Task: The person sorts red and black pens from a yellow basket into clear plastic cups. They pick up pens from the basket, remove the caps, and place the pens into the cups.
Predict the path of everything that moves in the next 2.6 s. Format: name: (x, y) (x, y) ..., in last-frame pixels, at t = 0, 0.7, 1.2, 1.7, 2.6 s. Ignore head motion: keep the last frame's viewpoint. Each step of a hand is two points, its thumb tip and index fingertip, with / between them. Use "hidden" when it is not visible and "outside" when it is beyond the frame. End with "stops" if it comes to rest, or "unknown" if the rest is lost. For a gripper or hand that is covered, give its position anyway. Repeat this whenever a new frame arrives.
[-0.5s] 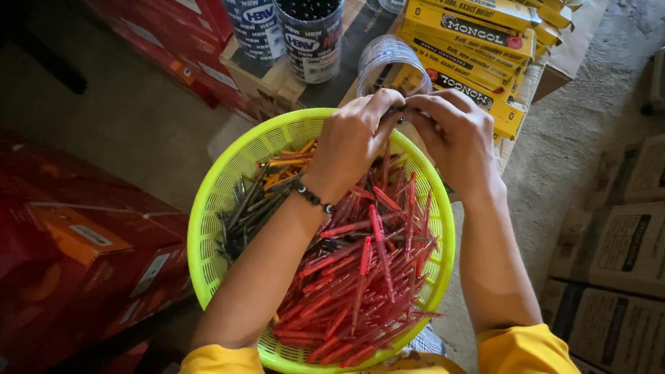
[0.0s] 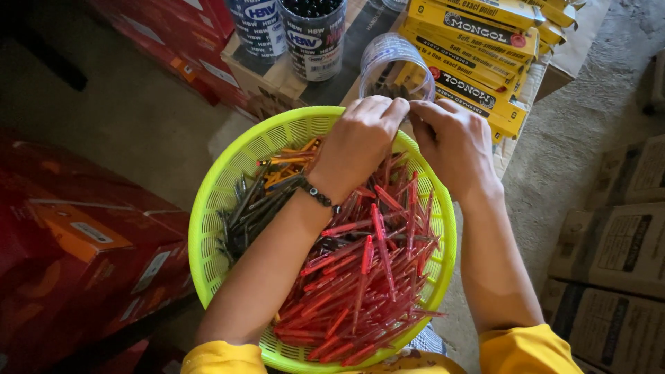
bunch of black pens: (400, 98) (390, 92) (388, 107) stops
left hand: (395, 122)/(401, 105) (398, 125)/(401, 111) (302, 215)/(291, 192) (226, 288)/(221, 280) (264, 282)/(249, 261)
right hand: (414, 120)/(409, 105) (411, 124)/(403, 99) (334, 188)/(325, 172) (273, 264)/(256, 254) (289, 231)/(267, 217)

